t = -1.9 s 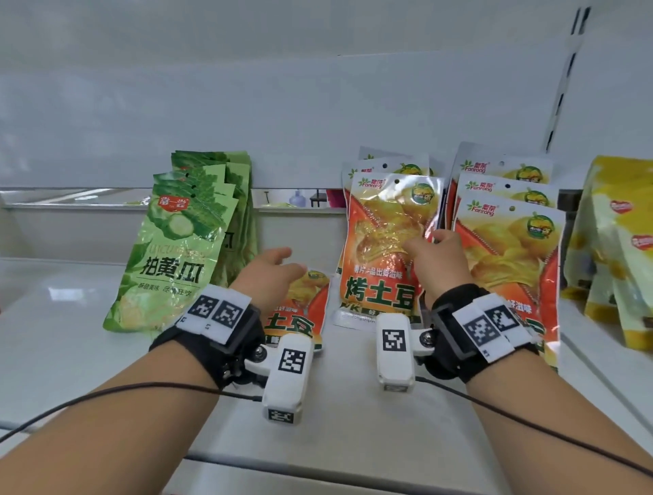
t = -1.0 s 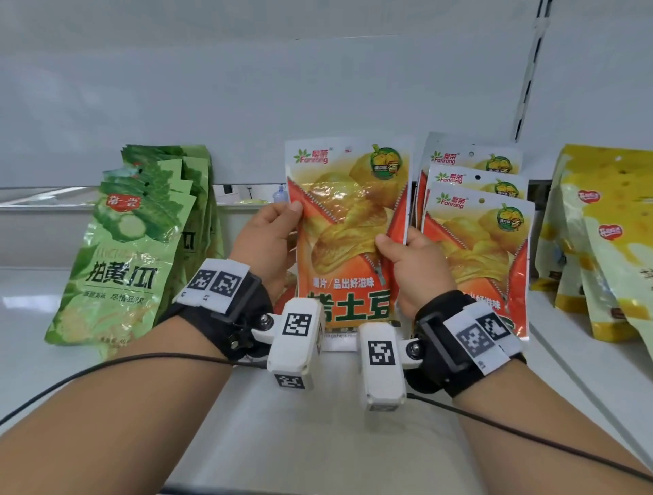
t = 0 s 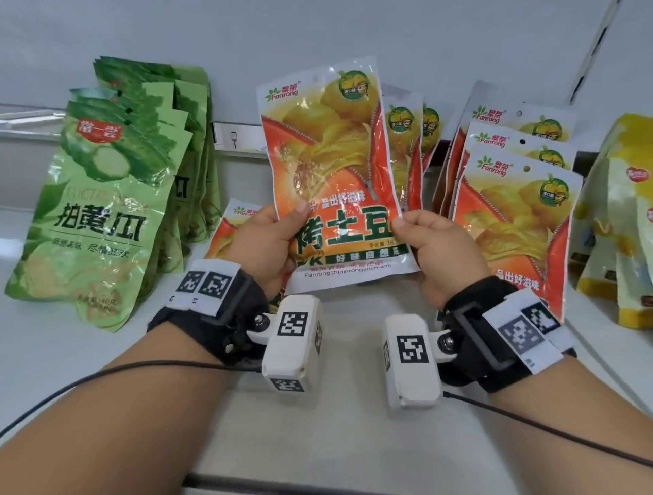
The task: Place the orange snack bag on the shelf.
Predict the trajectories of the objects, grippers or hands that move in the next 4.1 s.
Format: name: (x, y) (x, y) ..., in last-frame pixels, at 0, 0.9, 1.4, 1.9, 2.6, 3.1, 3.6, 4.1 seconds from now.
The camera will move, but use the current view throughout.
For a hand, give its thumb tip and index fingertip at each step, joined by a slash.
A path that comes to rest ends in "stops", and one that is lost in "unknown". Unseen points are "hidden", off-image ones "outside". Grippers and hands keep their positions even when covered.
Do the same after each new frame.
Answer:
orange roasted potato snack bag: (335, 176) (294, 169) (358, 166) (346, 157) (380, 193) (344, 186) (379, 191) (287, 233)
orange roasted potato snack bag: (403, 153) (403, 153) (403, 153) (403, 153) (403, 153) (403, 153) (388, 173) (375, 190)
left hand: (304, 204)/(312, 209) (280, 179)/(291, 208) (282, 183)/(299, 184) (309, 217)/(315, 209) (343, 178)/(354, 179) (278, 120)/(314, 145) (313, 154)/(314, 151) (258, 241)/(240, 222)
right hand: (385, 222)/(388, 227) (373, 232)/(396, 210) (358, 232)/(364, 204) (396, 201)/(380, 206) (430, 166)/(397, 179) (411, 183)/(420, 187) (369, 211)/(378, 186) (390, 200)/(416, 180)

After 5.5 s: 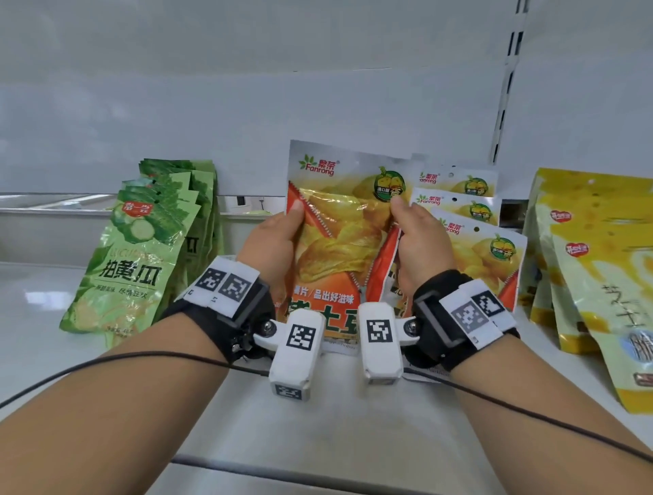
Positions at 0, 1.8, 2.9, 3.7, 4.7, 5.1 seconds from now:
orange roasted potato snack bag: (345, 245) (323, 217) (333, 214) (322, 220) (328, 240) (327, 259)
left hand: (302, 198)/(319, 216) (290, 245)/(297, 249) (280, 235)/(319, 251) (303, 267)/(291, 245) (303, 249)/(308, 248) (299, 240)/(307, 230)
right hand: (388, 193)/(371, 215) (358, 257)/(350, 270) (316, 276)/(340, 248) (355, 273)/(350, 237) (352, 262)/(360, 247) (357, 248)/(353, 241)

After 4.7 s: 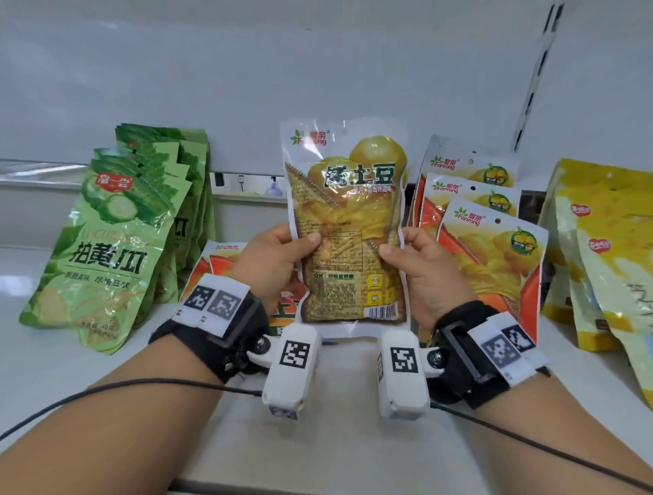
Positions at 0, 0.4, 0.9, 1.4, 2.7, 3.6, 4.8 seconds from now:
orange roasted potato snack bag: (347, 227) (357, 247) (357, 263) (374, 248) (314, 313) (307, 310) (369, 348)
orange roasted potato snack bag: (385, 188) (385, 188) (385, 188) (385, 188) (385, 188) (361, 204) (371, 196)
left hand: (317, 236)/(324, 235) (316, 225)/(328, 215) (310, 238)/(328, 222) (324, 191)/(343, 198) (273, 276)/(266, 245) (255, 240)/(255, 227) (305, 161)/(320, 176)
right hand: (373, 252)/(383, 235) (381, 237)/(380, 229) (390, 232)/(392, 218) (340, 265)/(344, 231) (332, 270)/(322, 280) (365, 211)/(370, 211) (386, 192)/(391, 194)

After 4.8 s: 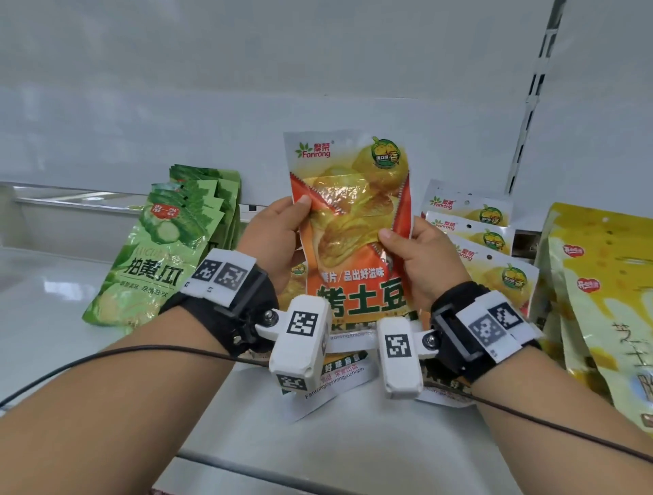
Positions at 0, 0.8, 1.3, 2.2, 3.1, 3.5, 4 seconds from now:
orange roasted potato snack bag: (352, 235) (341, 256) (320, 238) (314, 225) (354, 240) (358, 248) (390, 265)
left hand: (310, 204)/(320, 216) (296, 250)/(305, 266) (284, 237)/(292, 249) (284, 224)/(301, 239) (321, 276)/(325, 263) (311, 257)/(323, 262) (338, 277)/(350, 275)
right hand: (377, 230)/(380, 232) (375, 267)/(373, 277) (343, 295)/(351, 284) (348, 277)/(357, 263) (358, 279)/(370, 257) (364, 278)/(362, 263) (408, 246)/(403, 236)

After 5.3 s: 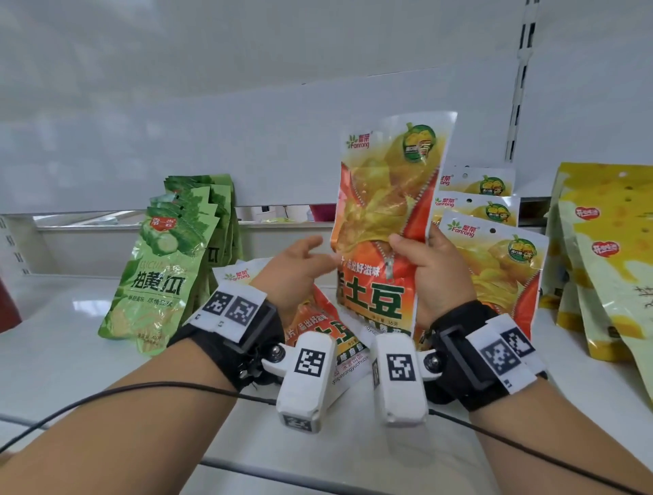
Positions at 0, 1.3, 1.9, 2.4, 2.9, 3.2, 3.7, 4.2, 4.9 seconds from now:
orange roasted potato snack bag: (388, 225) (351, 286) stops
orange roasted potato snack bag: (490, 281) (475, 299) (475, 272) (485, 242) (468, 228) (455, 225) (462, 241) (467, 216) (488, 226)
left hand: (338, 255)/(330, 241) (430, 251)/(416, 243) (425, 218)/(442, 228) (448, 260)/(453, 264) (432, 265)/(443, 265) (430, 263)/(438, 267) (434, 261)/(440, 268) (429, 246)/(440, 251) (464, 274)/(459, 258)
right hand: (382, 239)/(386, 228) (513, 259)/(548, 243) (509, 257)/(500, 257) (521, 257)/(516, 265) (492, 285)/(488, 276) (488, 318)/(480, 291) (492, 322)/(495, 292) (496, 271)/(497, 255) (499, 278)/(509, 252)

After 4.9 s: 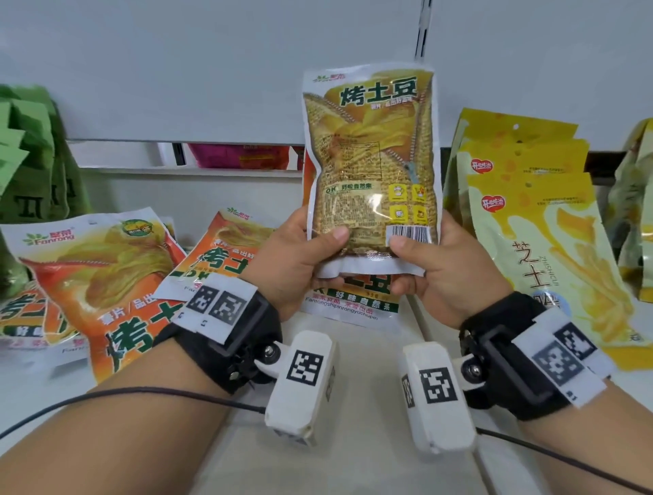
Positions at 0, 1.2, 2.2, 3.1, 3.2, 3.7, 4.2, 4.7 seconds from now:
orange roasted potato snack bag: (372, 168) (371, 230) (324, 184) (239, 279) (238, 289) (254, 256) stops
orange roasted potato snack bag: (357, 286) (357, 286) (357, 286) (357, 225) (355, 223) (393, 201) (393, 221) (400, 192)
left hand: (345, 230)/(346, 212) (335, 230)/(339, 215) (266, 156)/(317, 163) (223, 230)/(159, 181) (219, 225)/(160, 171) (337, 168)/(327, 172) (346, 186)/(361, 200) (351, 226)/(355, 242)
right hand: (386, 235)/(397, 204) (406, 210)/(404, 190) (326, 226)/(339, 186) (391, 210)/(416, 196) (395, 218)/(398, 217) (432, 167)/(420, 166) (414, 231)/(415, 225) (428, 223)/(423, 225)

